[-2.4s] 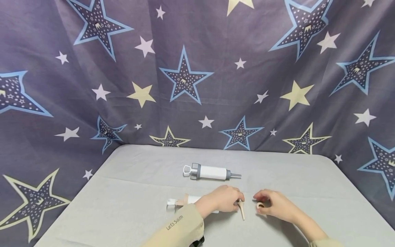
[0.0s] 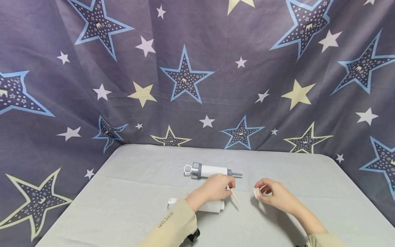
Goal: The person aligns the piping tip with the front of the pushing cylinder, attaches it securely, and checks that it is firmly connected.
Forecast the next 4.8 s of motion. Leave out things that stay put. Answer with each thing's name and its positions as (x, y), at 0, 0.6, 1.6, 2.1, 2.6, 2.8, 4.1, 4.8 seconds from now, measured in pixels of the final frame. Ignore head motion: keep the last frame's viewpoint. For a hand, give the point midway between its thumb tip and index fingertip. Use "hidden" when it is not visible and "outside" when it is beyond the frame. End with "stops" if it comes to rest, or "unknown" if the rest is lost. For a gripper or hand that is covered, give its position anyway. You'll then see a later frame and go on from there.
long beige piping tip: (235, 196) (231, 187) (238, 185) (241, 184) (243, 185) (243, 185) (240, 191) hidden
beige coupler ring: (257, 193) (251, 188) (244, 187) (242, 185) (243, 185) (243, 185) (238, 191) (233, 198)
left hand: (228, 189) (224, 181) (231, 181) (235, 185) (237, 185) (238, 185) (219, 187) (210, 194)
right hand: (251, 192) (245, 188) (237, 186) (234, 186) (234, 185) (234, 185) (232, 190) (227, 197)

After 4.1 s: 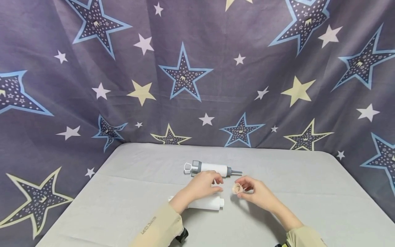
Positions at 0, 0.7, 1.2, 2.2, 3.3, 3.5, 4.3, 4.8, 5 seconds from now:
beige coupler ring: (238, 189) (233, 196) (231, 197) (228, 198) (228, 196) stops
white and beige piping cylinder: (201, 202) (201, 202) (201, 201) (202, 196) (203, 194) (204, 194) (204, 192) stops
left hand: (218, 185) (209, 192) (205, 201) (206, 197) (211, 196) (211, 196) (212, 194) stops
right hand: (232, 188) (227, 194) (226, 196) (223, 198) (222, 195) (222, 195) (223, 193) stops

